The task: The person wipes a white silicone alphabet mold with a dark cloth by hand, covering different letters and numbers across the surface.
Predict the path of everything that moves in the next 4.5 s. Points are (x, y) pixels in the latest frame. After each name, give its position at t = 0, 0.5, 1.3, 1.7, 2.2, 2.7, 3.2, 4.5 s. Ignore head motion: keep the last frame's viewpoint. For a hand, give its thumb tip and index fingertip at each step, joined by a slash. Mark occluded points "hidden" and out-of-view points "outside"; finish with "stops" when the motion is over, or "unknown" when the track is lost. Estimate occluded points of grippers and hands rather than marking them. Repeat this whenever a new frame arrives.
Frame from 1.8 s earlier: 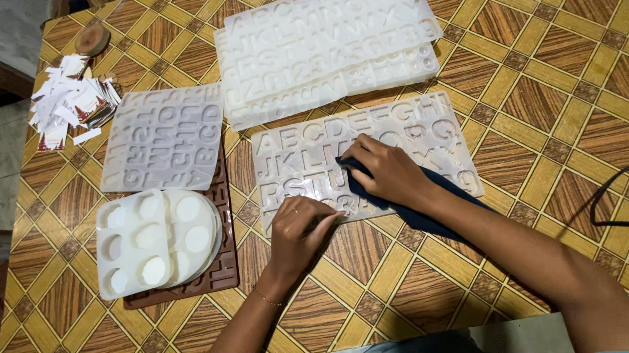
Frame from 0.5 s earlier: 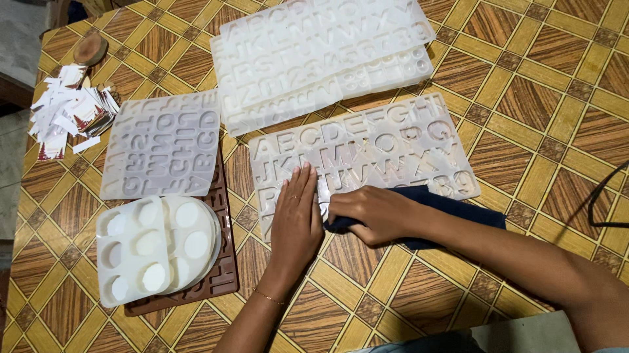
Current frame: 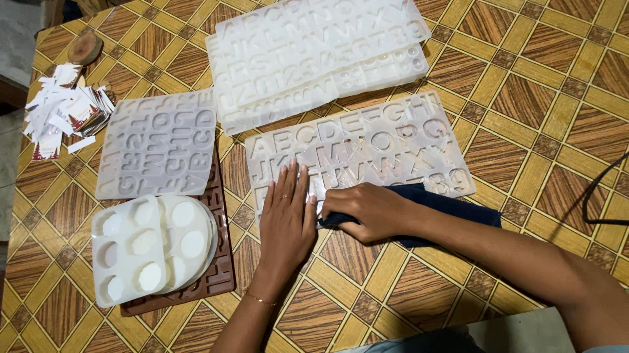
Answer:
dark navy cloth: (418, 208) (419, 208) (419, 208) (419, 207) (419, 208) (419, 208) (401, 201) (387, 209)
left hand: (315, 197)/(305, 167) (296, 194)/(281, 167) (296, 194)/(282, 166) (297, 195)/(282, 167) (297, 195)/(282, 166) (296, 195)/(282, 167) (268, 185)/(248, 163) (276, 187)/(252, 164)
right hand: (344, 222)/(315, 211) (341, 223)/(317, 213) (340, 225)/(319, 214) (341, 224)/(317, 212) (340, 225)/(319, 213) (340, 225)/(317, 213) (354, 120)/(351, 110) (310, 262)/(308, 261)

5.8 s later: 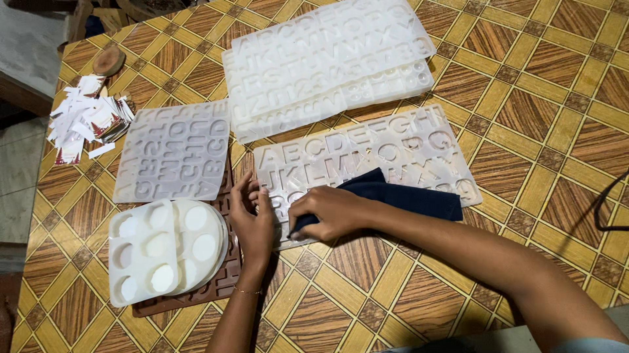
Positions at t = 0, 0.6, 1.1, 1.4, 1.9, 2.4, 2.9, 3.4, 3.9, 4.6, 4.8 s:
left hand: (263, 191)/(249, 173) (263, 191)/(254, 174) (263, 191)/(255, 173) (268, 185)/(261, 170) (267, 191)/(260, 174) (267, 189)/(262, 174) (272, 192)/(266, 173) stops
right hand: (294, 236)/(297, 235) (292, 219)/(291, 215) (292, 219)/(290, 216) (298, 212)/(292, 208) (287, 201)/(293, 197) (347, 109)/(345, 123) (335, 139)/(328, 128) (324, 145)/(324, 140) (331, 157)/(332, 151) (329, 147)/(326, 143) (331, 155)/(330, 150)

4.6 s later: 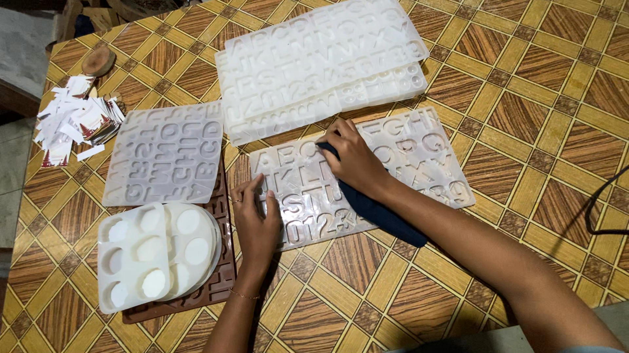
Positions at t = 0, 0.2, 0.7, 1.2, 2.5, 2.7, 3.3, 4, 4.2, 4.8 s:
dark navy cloth: (371, 205) (374, 207) (378, 215) (392, 207) stops
right hand: (323, 150)/(320, 145) (326, 158)/(324, 153) (332, 178)/(330, 173) (326, 209)/(321, 200) (318, 224)/(317, 228) (314, 224)/(316, 226) (316, 225)/(316, 224) (313, 228)/(314, 224) (312, 227)/(312, 223) (313, 227)/(308, 223)

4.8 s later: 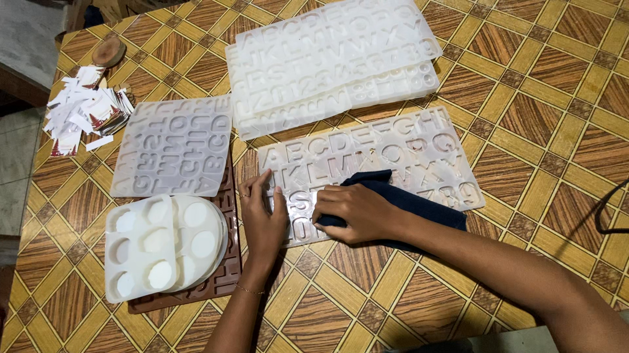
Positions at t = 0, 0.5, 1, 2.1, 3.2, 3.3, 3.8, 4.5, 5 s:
dark navy cloth: (398, 202) (398, 201) (399, 202) (393, 204) (375, 196) (376, 195) (376, 195) (356, 196) (362, 195)
left hand: (278, 190)/(270, 170) (276, 189)/(269, 169) (277, 190)/(268, 170) (272, 189)/(268, 169) (266, 187)/(258, 171) (266, 187)/(259, 171) (266, 191)/(257, 171) (266, 188)/(257, 172) (263, 188)/(252, 170)
right hand: (320, 224)/(315, 219) (321, 224)/(318, 220) (326, 222)/(311, 215) (315, 194)/(311, 180) (305, 188)/(294, 188) (309, 189)/(296, 186) (302, 189)/(293, 188) (276, 167)/(272, 160) (289, 193)/(279, 192)

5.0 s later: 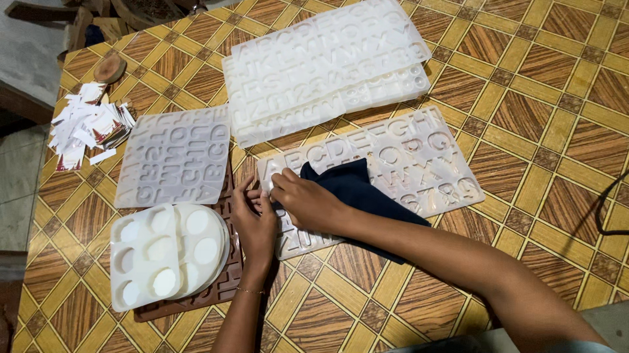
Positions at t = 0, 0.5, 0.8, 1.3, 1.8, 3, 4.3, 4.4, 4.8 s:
dark navy cloth: (358, 197) (354, 196) (358, 200) (370, 213) (371, 214) (370, 205) stops
left hand: (261, 194)/(250, 177) (261, 195)/(249, 177) (259, 196)/(248, 177) (260, 195)/(248, 178) (268, 193)/(266, 180) (270, 193)/(274, 187) (276, 195)/(275, 186) stops
right hand: (287, 198)/(277, 197) (286, 205)/(280, 206) (299, 229)/(290, 229) (324, 261)/(319, 262) (319, 261)/(316, 264) (321, 247)/(317, 247) (319, 239)/(313, 243) (318, 240)/(313, 241) (318, 240)/(311, 237)

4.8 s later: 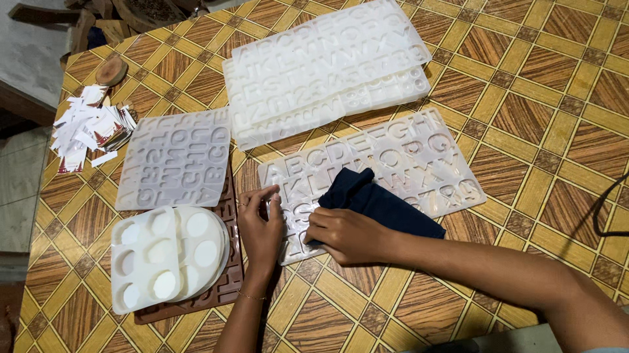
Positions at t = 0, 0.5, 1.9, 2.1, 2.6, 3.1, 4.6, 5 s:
dark navy cloth: (372, 204) (372, 206) (496, 131) (491, 128) (485, 132) stops
right hand: (318, 242)/(312, 240) (316, 245)/(310, 247) (426, 110)/(424, 100) (414, 129)/(409, 120) (400, 131)/(392, 124) (387, 136)/(387, 132) (391, 134)/(388, 133) (395, 133)/(395, 132)

